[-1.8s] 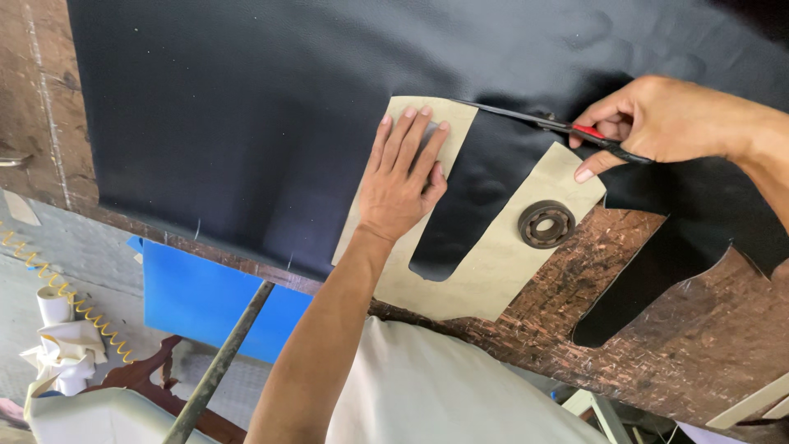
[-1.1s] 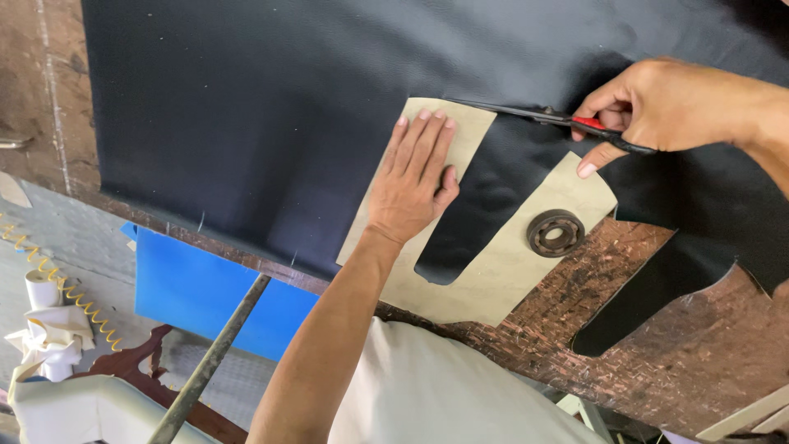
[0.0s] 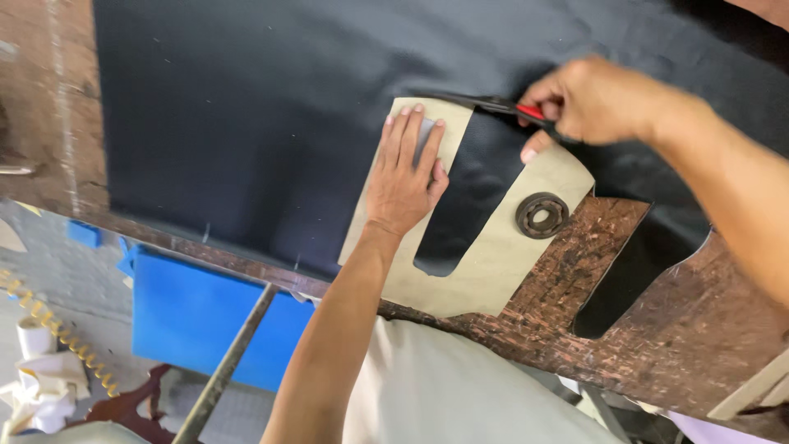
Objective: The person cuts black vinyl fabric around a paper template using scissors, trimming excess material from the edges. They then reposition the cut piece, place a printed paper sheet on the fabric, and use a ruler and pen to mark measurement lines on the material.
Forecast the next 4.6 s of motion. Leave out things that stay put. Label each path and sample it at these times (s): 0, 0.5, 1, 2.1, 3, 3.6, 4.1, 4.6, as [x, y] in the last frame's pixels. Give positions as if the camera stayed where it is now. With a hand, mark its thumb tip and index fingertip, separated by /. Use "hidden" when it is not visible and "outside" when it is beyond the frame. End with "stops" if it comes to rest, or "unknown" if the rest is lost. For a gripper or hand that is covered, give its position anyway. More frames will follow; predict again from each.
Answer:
red and black scissors: [512, 109] [601, 299] [621, 306] [650, 407] stops
beige U-shaped template: [450, 290] [450, 290] [450, 290] [450, 290] [431, 294] [430, 283] [432, 289] [428, 280]
round metal bearing: [541, 215] [541, 215] [541, 215] [602, 240] [622, 252] stops
short flat metal plate: [425, 133] [425, 133] [413, 142] [536, 306] [562, 309] stops
left hand: [437, 160]/[439, 121] [426, 148]/[437, 113] [419, 159]/[397, 107] [530, 298]/[553, 279] [381, 248]/[360, 212] [373, 221]/[357, 197] [388, 237]/[373, 205] [377, 217]/[357, 185]
right hand: [526, 157]/[525, 114] [555, 309]/[574, 293] [563, 305]/[607, 291] [580, 243]/[619, 222] [517, 283]/[548, 271] [504, 265]/[534, 253] [510, 268]/[531, 253] [511, 266]/[529, 251]

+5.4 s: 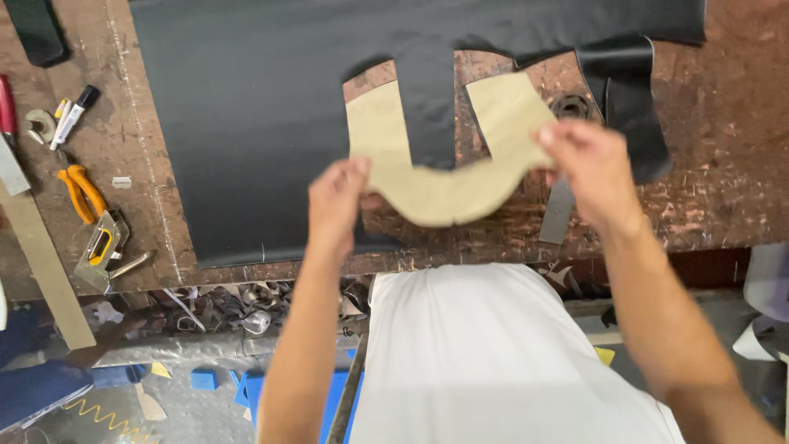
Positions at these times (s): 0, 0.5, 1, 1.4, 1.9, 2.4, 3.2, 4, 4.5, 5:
beige U-shaped template: [446, 195] [453, 101] [424, 184] [429, 190] [431, 151] [357, 156] stops
white marking pen: hidden outside outside outside outside [507, 181] [463, 226] [463, 238] [497, 210] [553, 186]
left hand: [363, 161]/[368, 161] [331, 108]/[326, 89] [487, 192]/[484, 173] [501, 190]/[492, 178] [435, 150]/[434, 148] [404, 190]/[399, 171] [432, 240]/[429, 212] [436, 233]/[430, 202] [439, 235]/[430, 205] [292, 132]/[260, 129]
right hand: [543, 137]/[534, 132] [611, 77]/[608, 62] [691, 92]/[693, 85] outside [778, 45]/[779, 30] [492, 173]/[484, 179] [456, 227]/[451, 214] [455, 239]/[448, 229] [490, 203]/[488, 196] [518, 181]/[537, 157]

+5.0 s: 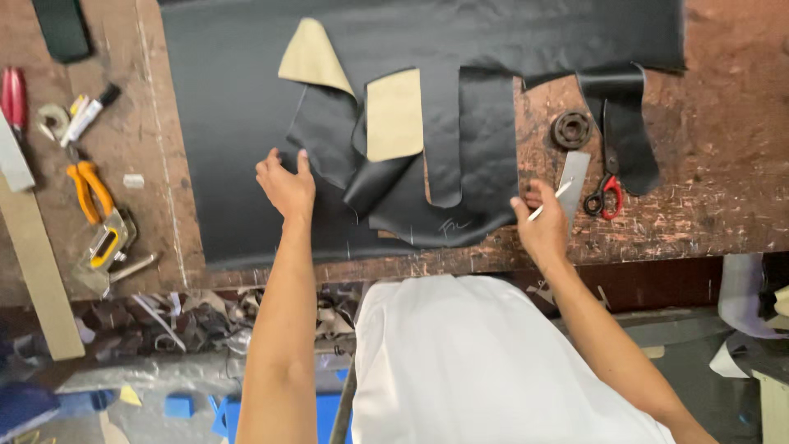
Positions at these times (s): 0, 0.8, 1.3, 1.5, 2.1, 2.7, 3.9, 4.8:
beige U-shaped template: [364, 166] [422, 142] [453, 195] [454, 204] [456, 218] [453, 182] hidden hidden
black U-shaped vinyl piece: [454, 222] [494, 215] [468, 233] [468, 237] [485, 239] [449, 201] hidden hidden
white marking pen: [549, 201] [548, 212] [549, 212] [552, 212] [549, 192] [488, 216] [533, 318] [524, 246]
left hand: [305, 144]/[274, 141] [473, 195]/[471, 173] [413, 207]/[409, 175] [416, 224]/[407, 205] [422, 201]/[399, 168] [446, 272]/[457, 238] [383, 220]/[389, 211] [271, 177]/[257, 155]
right hand: [514, 197]/[531, 177] [516, 196]/[531, 192] [517, 199]/[532, 192] [521, 202]/[535, 190] [517, 184]/[542, 162] [461, 231]/[468, 213] [504, 308]/[517, 297] [492, 245]/[504, 227]

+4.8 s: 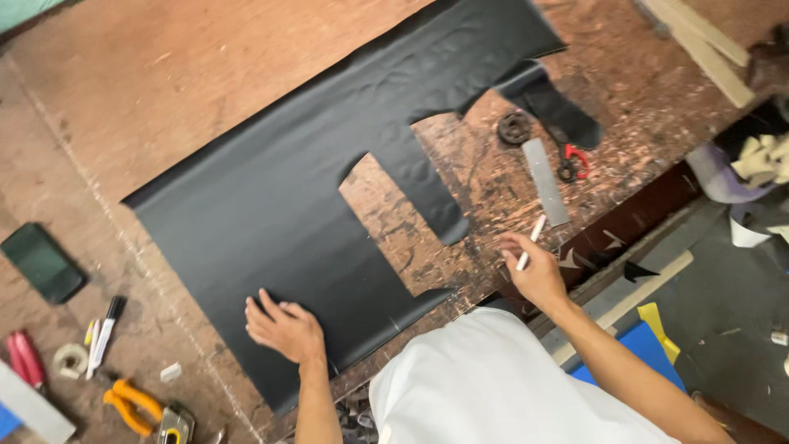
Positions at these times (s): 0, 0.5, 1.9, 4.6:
white marking pen: [531, 242] [448, 238] [561, 83] [588, 41]
left hand: [283, 305]/[262, 293] [285, 301]/[260, 291] [289, 298]/[263, 287] [417, 214]/[392, 198]
right hand: [504, 255]/[504, 235] [434, 261]/[424, 232] [547, 95]/[541, 94] outside

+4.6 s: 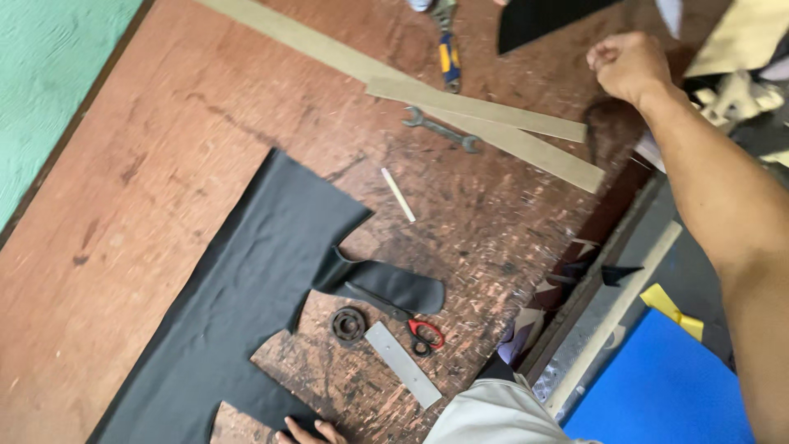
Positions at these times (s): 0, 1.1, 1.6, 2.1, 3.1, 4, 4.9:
newspaper pattern sheet: [669, 15] hidden hidden [345, 256] outside outside outside
left hand: [309, 413]/[278, 413] [326, 425]/[296, 427] [324, 411]/[293, 413] [347, 402]/[291, 394] outside outside outside

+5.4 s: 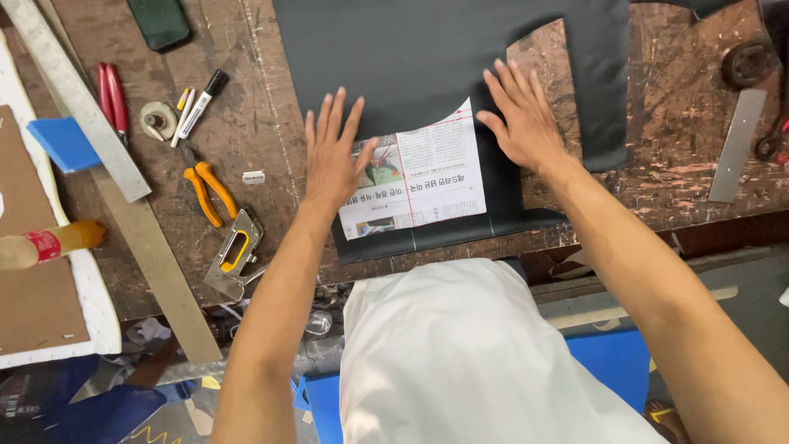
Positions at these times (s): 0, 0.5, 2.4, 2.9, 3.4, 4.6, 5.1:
white marking pen: outside outside hidden hidden hidden [458, 181] [403, 149]
large black vinyl sheet: [450, 43] [465, 18] [481, 7] stops
black tape measure: hidden hidden hidden hidden outside [432, 261] [390, 253]
left hand: [377, 142]/[360, 99] [406, 91]/[391, 36] [422, 187]/[394, 165] [453, 174]/[417, 152] [466, 167]/[420, 141] [440, 256]/[424, 244] [388, 245]/[382, 246]
right hand: [479, 116]/[486, 72] [490, 67]/[508, 11] unknown

